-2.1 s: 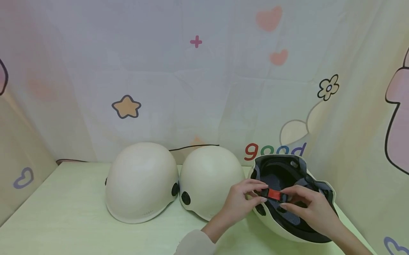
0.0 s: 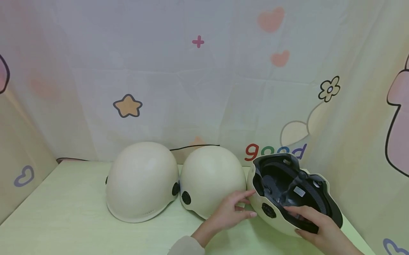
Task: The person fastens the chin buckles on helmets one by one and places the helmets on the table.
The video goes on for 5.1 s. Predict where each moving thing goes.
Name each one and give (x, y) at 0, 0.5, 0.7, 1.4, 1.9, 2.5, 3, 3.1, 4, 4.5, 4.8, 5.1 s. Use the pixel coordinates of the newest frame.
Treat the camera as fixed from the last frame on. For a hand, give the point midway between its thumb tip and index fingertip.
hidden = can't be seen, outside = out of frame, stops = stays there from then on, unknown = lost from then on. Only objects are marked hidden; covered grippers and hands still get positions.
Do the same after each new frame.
cream helmet: (294, 196) (288, 196) (293, 198) (301, 197) (304, 195) (300, 192) stops
left hand: (255, 197) (256, 194) (256, 191) (258, 197) (261, 199) (261, 196) (258, 192) (259, 191) (258, 188) (261, 190) stops
right hand: (285, 215) (296, 198) (307, 185) (322, 182) (323, 182) (319, 185) (317, 184) (317, 183) (331, 187) (329, 190) (329, 190) (326, 189)

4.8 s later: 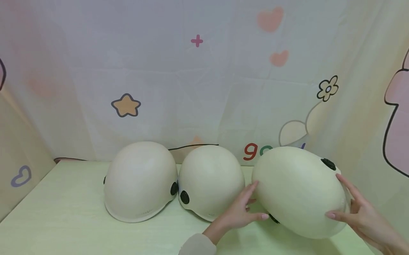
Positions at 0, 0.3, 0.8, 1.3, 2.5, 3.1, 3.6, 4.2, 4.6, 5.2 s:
cream helmet: (299, 192) (296, 192) (295, 192) (294, 192) (282, 188) stops
left hand: (261, 191) (261, 190) (260, 190) (259, 190) (262, 197) (262, 198) (260, 200) (245, 203) (229, 201) (201, 197)
right hand: (327, 189) (324, 189) (320, 189) (318, 191) (305, 193) (302, 192) (300, 192) (299, 192) (293, 192) (278, 195)

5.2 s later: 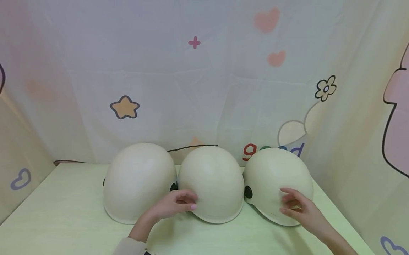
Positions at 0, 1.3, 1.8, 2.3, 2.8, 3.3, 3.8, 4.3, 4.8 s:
cream helmet: (211, 184) (211, 184) (211, 184) (212, 186) (214, 186) (219, 179) (218, 180) (217, 179) (212, 184)
left hand: (200, 198) (189, 194) (191, 193) (190, 194) (189, 191) (191, 189) (193, 182) (200, 175) (196, 175)
right hand: (277, 195) (245, 195) (243, 194) (245, 196) (247, 191) (250, 181) (247, 176) (237, 180) (227, 191)

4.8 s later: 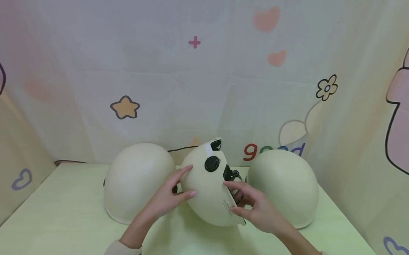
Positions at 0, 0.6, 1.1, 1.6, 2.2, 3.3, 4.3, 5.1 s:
left hand: (197, 175) (195, 176) (194, 176) (200, 173) (189, 175) (185, 186) (187, 186) (187, 189)
right hand: (227, 192) (227, 203) (227, 211) (221, 213) (234, 202) (249, 167) (244, 168) (243, 175)

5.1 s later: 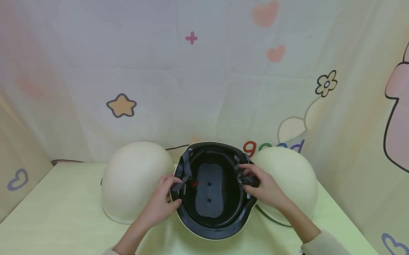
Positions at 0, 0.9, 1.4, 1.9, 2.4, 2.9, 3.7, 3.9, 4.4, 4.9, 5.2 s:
left hand: (185, 188) (187, 180) (188, 177) (189, 176) (191, 178) stops
right hand: (241, 173) (240, 179) (237, 182) (230, 184) stops

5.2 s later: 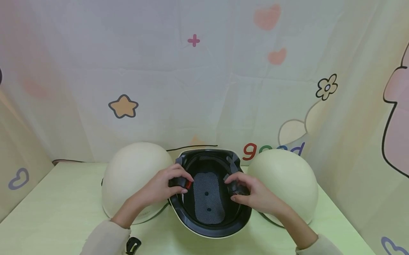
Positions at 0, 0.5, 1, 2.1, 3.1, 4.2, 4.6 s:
right hand: (229, 187) (230, 187) (229, 183) (226, 184) (223, 181) (226, 180) (221, 179)

